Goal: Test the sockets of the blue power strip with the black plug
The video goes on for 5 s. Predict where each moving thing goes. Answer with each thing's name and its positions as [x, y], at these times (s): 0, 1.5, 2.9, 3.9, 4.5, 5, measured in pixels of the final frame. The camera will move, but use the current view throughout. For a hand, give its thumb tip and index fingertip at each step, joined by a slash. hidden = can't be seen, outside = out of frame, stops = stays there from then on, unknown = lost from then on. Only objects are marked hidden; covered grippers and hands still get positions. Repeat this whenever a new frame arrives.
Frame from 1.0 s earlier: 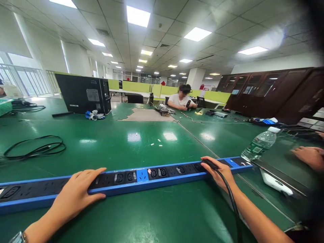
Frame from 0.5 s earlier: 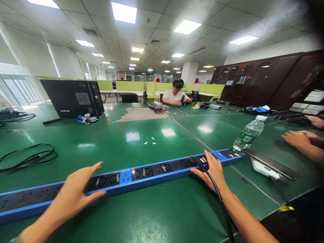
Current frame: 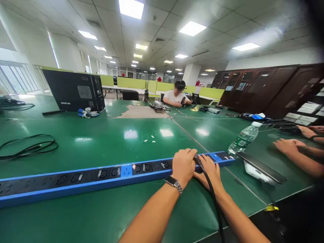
black plug with thick cable: [195, 159] [181, 154] [92, 174] [193, 159] [84, 169] [86, 177]
left hand: [192, 157]/[196, 151] [81, 186]/[83, 167] [88, 176]/[96, 167] [172, 170]/[172, 153] [83, 172]/[89, 162] [84, 187]/[84, 162]
right hand: [191, 167]/[197, 155] [176, 154]/[176, 147] [154, 175]/[155, 160] [188, 166]/[193, 153] [186, 171]/[195, 156] [76, 182]/[77, 171]

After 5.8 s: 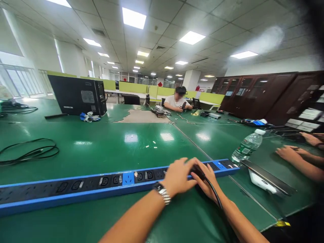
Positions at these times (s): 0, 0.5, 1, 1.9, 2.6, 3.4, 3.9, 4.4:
black plug with thick cable: [196, 169] [109, 171] [91, 185] [200, 165] [202, 166] [94, 185] [198, 167] [199, 169]
left hand: [198, 183]/[197, 161] [110, 172]/[114, 162] [89, 187]/[97, 176] [106, 189]/[106, 166] [195, 166]/[198, 159] [93, 195]/[93, 165] [95, 190]/[92, 163] [166, 179]/[168, 163]
right hand: [194, 175]/[194, 163] [194, 180]/[200, 164] [75, 205]/[83, 172] [199, 168]/[195, 162] unknown

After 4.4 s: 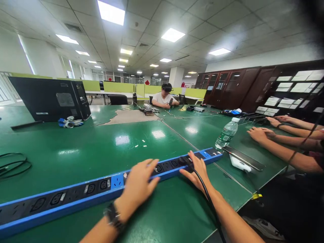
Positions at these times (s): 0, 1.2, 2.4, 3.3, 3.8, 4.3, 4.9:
black plug with thick cable: [186, 161] [186, 161] [186, 161] [84, 174] [71, 196] [70, 193] [119, 178]
left hand: [155, 175]/[156, 159] [71, 202]/[72, 174] [93, 198]/[93, 175] [91, 175]/[94, 164] [80, 201]/[77, 174] [64, 202]/[71, 171] [84, 202]/[73, 171]
right hand: [181, 166]/[186, 153] [88, 204]/[90, 181] [182, 163]/[185, 150] [181, 168]/[188, 155] [166, 171]/[170, 157] [66, 198]/[67, 191] [115, 181]/[115, 174]

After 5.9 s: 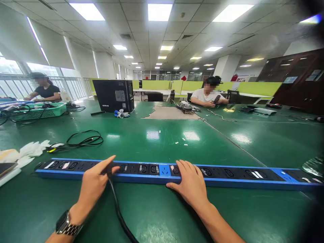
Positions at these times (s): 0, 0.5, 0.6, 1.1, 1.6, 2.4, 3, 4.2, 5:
black plug with thick cable: [109, 168] [131, 168] [131, 168] [131, 167] [203, 167] [204, 168] [202, 168] [133, 169] [146, 153]
left hand: [118, 165]/[114, 155] [138, 169]/[138, 159] [137, 172]/[136, 156] [127, 176]/[132, 163] [134, 176]/[132, 160] [164, 176]/[165, 165] [160, 170]/[161, 163] [135, 171]/[137, 161] [133, 177]/[132, 160]
right hand: [169, 182]/[176, 162] [169, 181]/[175, 162] [169, 180]/[175, 162] [129, 170]/[130, 161] [203, 168]/[199, 161] [201, 169]/[198, 163] [198, 169]/[195, 164] [186, 179]/[194, 162] [147, 158]/[146, 149]

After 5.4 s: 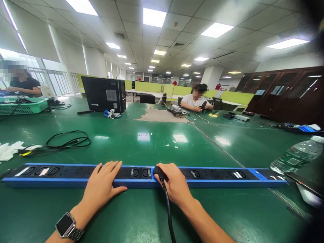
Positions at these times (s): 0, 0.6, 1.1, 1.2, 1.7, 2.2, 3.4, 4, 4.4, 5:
black plug with thick cable: [159, 172] [137, 156] [122, 172] [121, 171] [122, 174] [188, 165] [155, 165] [157, 171] [198, 170] [190, 173]
left hand: [125, 182]/[123, 163] [144, 162]/[142, 152] [125, 173]/[127, 164] [124, 173]/[126, 164] [121, 182]/[123, 160] [121, 184]/[120, 162] [165, 165]/[163, 157] [147, 184]/[150, 162] [146, 183]/[149, 164] [172, 184]/[174, 165]
right hand: [157, 174]/[154, 170] [155, 187]/[162, 162] [151, 184]/[158, 162] [147, 184]/[155, 162] [122, 183]/[127, 165] [182, 165]/[181, 160] [183, 184]/[190, 165] [156, 176]/[156, 164] [194, 170]/[193, 164] [184, 180]/[190, 164]

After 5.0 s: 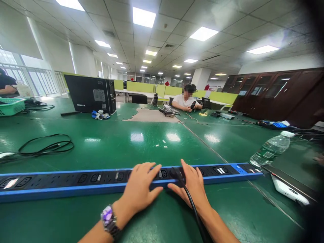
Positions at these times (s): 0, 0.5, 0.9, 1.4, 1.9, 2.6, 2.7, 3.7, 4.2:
black plug with thick cable: [177, 173] [149, 169] [144, 176] [147, 171] [178, 171] [160, 168] [137, 166] [112, 166] [146, 171]
left hand: [158, 185]/[161, 165] [147, 173]/[154, 162] [140, 177]/[148, 168] [132, 188]/[132, 166] [132, 186]/[133, 166] [152, 169]/[158, 159] [133, 169]/[139, 158] [104, 186]/[106, 163] [107, 188]/[107, 162]
right hand: [171, 180]/[177, 163] [171, 183]/[179, 165] [162, 186]/[169, 166] [143, 171]/[143, 164] [171, 171]/[171, 166] [170, 183]/[178, 164] [169, 184]/[177, 164] [106, 168]/[106, 161] [141, 173]/[139, 168]

